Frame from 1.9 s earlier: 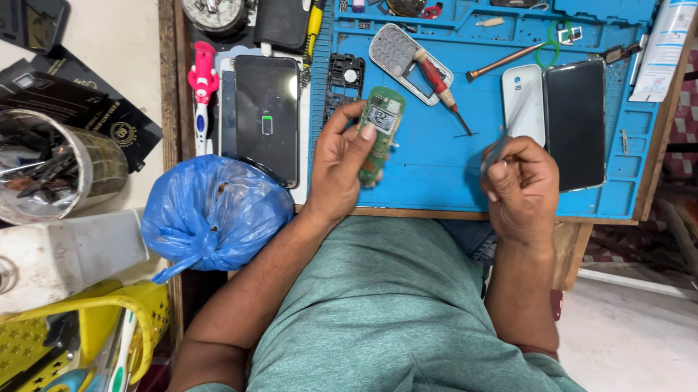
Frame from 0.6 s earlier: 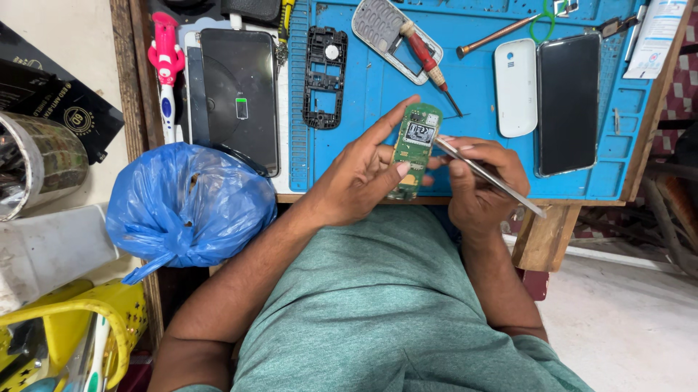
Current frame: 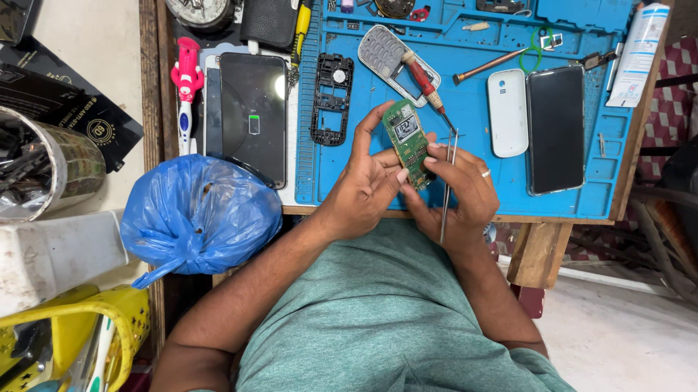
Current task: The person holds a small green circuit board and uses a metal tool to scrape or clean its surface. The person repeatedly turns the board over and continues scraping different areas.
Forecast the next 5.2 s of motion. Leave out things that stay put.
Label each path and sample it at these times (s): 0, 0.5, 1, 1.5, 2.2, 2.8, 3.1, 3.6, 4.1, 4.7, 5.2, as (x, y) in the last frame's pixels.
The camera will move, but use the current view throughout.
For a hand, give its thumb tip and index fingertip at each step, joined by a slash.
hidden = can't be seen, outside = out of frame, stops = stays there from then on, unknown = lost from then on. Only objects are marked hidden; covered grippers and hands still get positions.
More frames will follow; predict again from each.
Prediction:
green phone circuit board: (411, 145) (408, 150) (434, 141) (435, 135) (431, 138) (415, 137) (403, 146) (384, 129) (390, 131) (382, 125) (374, 122)
metal tweezers: (448, 186) (461, 179) (496, 168) (487, 163) (483, 165) (465, 169) (464, 171) (549, 65) (560, 56) (537, 139) (421, 284)
left hand: (405, 171)/(388, 101) (407, 169)/(393, 99) (414, 181)/(414, 132) (420, 185)/(412, 130) (415, 173)/(413, 129) (412, 169)/(413, 143) (407, 168)/(407, 153) (404, 154)/(405, 140) (403, 155)/(407, 138) (395, 147)/(399, 135) (388, 144)/(394, 133)
right hand: (401, 180)/(429, 159) (418, 177)/(436, 162) (466, 166)/(471, 149) (475, 154)/(468, 147) (468, 157)/(460, 150) (449, 172)/(440, 159) (438, 173)/(434, 155) (552, 53)/(543, 47) (554, 47)/(552, 35) (500, 133)/(514, 120) (419, 297)/(424, 291)

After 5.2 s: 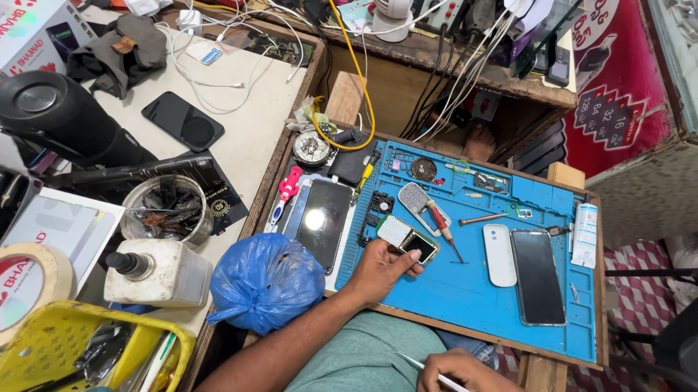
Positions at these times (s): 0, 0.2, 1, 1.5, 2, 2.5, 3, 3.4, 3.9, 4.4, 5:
green phone circuit board: (408, 240) (408, 240) (410, 251) (417, 258) (416, 256) (422, 256) (420, 249) (412, 251) (415, 260) (423, 271) (423, 267)
metal tweezers: (438, 377) (448, 376) (469, 286) (466, 279) (461, 278) (479, 286) (449, 293) (451, 302) (482, 285) stops
left hand: (417, 254)/(421, 250) (417, 254)/(421, 250) (422, 262)/(423, 253) (425, 274)/(425, 264) (424, 270)/(425, 257) (425, 267)/(423, 259) (420, 255)/(418, 224) (404, 240)/(418, 229) (417, 258)/(431, 247) (433, 294)/(434, 241) (431, 286)/(428, 249)
right hand: (438, 386)/(442, 389) outside/(455, 389) (440, 274)/(454, 273) (430, 281)/(452, 272) (422, 283)/(451, 272) (449, 268)/(466, 273) (418, 275)/(439, 283) (414, 302)/(432, 286) (457, 267)/(463, 262) (450, 266)/(451, 257) (450, 270)/(450, 261)

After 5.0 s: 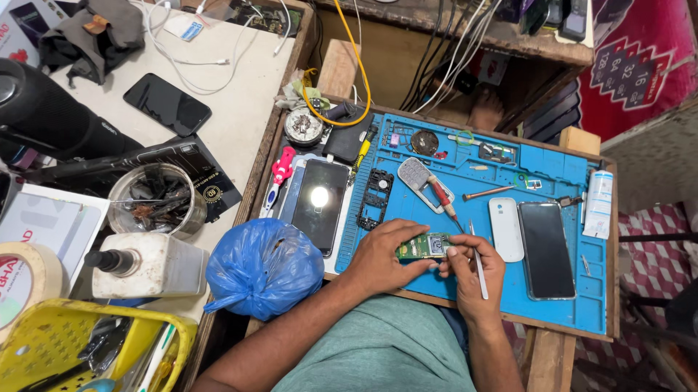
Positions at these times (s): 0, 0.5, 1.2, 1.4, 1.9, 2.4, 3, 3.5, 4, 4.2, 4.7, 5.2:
green phone circuit board: (423, 247) (424, 251) (424, 249) (428, 247) (426, 254) (426, 255) (427, 257) (428, 259) (429, 260) (441, 242) (421, 231) (436, 255)
metal tweezers: (479, 262) (478, 265) (504, 266) (503, 267) (508, 275) (500, 282) (496, 277) (509, 273) (489, 277) (493, 275) (476, 286) (491, 272)
left hand: (431, 266)/(427, 229) (432, 269)/(427, 233) (436, 266)/(428, 231) (435, 265)/(430, 228) (433, 273)/(431, 239) (434, 273)/(431, 238) (433, 278)/(434, 242) (434, 275)/(431, 240) (432, 280)/(434, 223) (427, 264)/(400, 196) (409, 235)/(419, 216) (425, 252)/(432, 231)
right hand: (450, 250)/(451, 240) (460, 251)/(453, 239) (484, 255)/(486, 243) (482, 256)/(483, 248) (485, 265)/(495, 260) (468, 269)/(482, 262) (467, 267)/(478, 262) (484, 257)/(480, 253) (459, 261)/(463, 254) (469, 261)/(475, 254) (447, 265)/(460, 258) (464, 252)/(473, 248)

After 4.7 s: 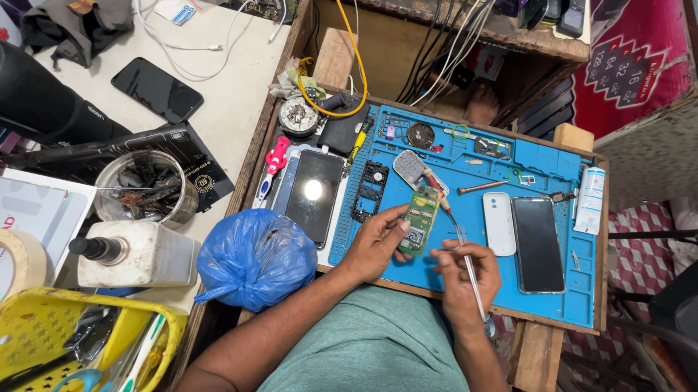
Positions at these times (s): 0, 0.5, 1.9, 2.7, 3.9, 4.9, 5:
green phone circuit board: (419, 221) (433, 245) (433, 240) (435, 244) (435, 242) (433, 242) (434, 235)
metal tweezers: (472, 277) (487, 263) (488, 270) (494, 272) (487, 276) (472, 271) (471, 267)
left hand: (406, 225)/(417, 206) (422, 242)/(430, 221) (419, 257)/(421, 225) (422, 267)/(424, 229) (422, 260)/(425, 228) (422, 255)/(424, 225) (422, 254)/(426, 223)
right hand: (444, 255)/(457, 248) (461, 242)/(470, 238) (466, 242)/(477, 243) (471, 243)/(479, 241) (453, 260)/(458, 256) (437, 255)/(443, 249) (440, 257)/(445, 249)

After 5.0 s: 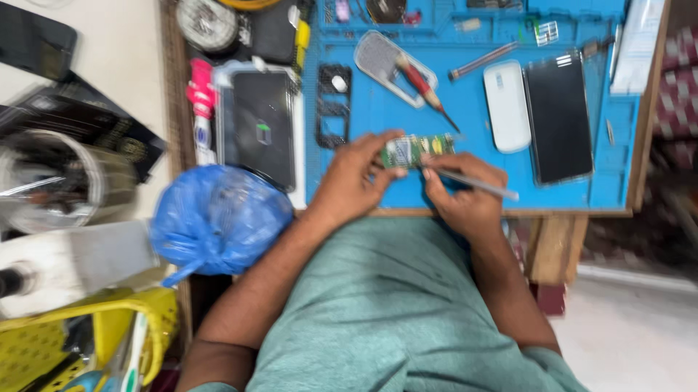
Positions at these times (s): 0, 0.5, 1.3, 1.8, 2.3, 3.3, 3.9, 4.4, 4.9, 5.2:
green phone circuit board: (417, 150) (413, 153) (405, 152) (402, 150) (402, 148) (409, 151) (407, 147) stops
metal tweezers: (467, 181) (461, 182) (457, 197) (453, 198) (449, 197) (485, 163) (487, 161) (483, 159) (480, 157) (477, 155)
left hand: (406, 176)/(405, 136) (401, 174)/(401, 135) (392, 167)/(397, 136) (390, 160)/(392, 133) (394, 159)/(394, 135) (406, 176)/(397, 133) (406, 167)/(397, 124) stops
right hand: (428, 175)/(433, 165) (424, 173)/(425, 163) (414, 179)/(418, 175) (409, 175)/(413, 175) (409, 172)/(410, 168) (444, 155)/(464, 137) (449, 153)/(456, 142) (447, 154)/(453, 143) (441, 153)/(447, 140) (439, 152)/(444, 140)

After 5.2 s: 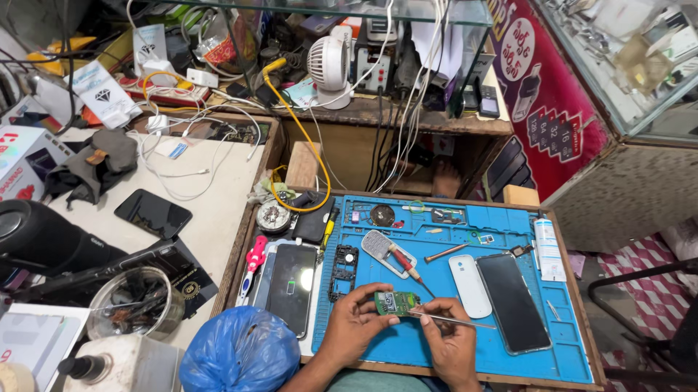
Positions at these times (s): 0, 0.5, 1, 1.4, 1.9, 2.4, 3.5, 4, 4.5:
metal tweezers: (454, 320) (451, 320) (454, 320) (454, 322) (448, 312) (447, 317) (452, 326) (455, 332) (446, 333)

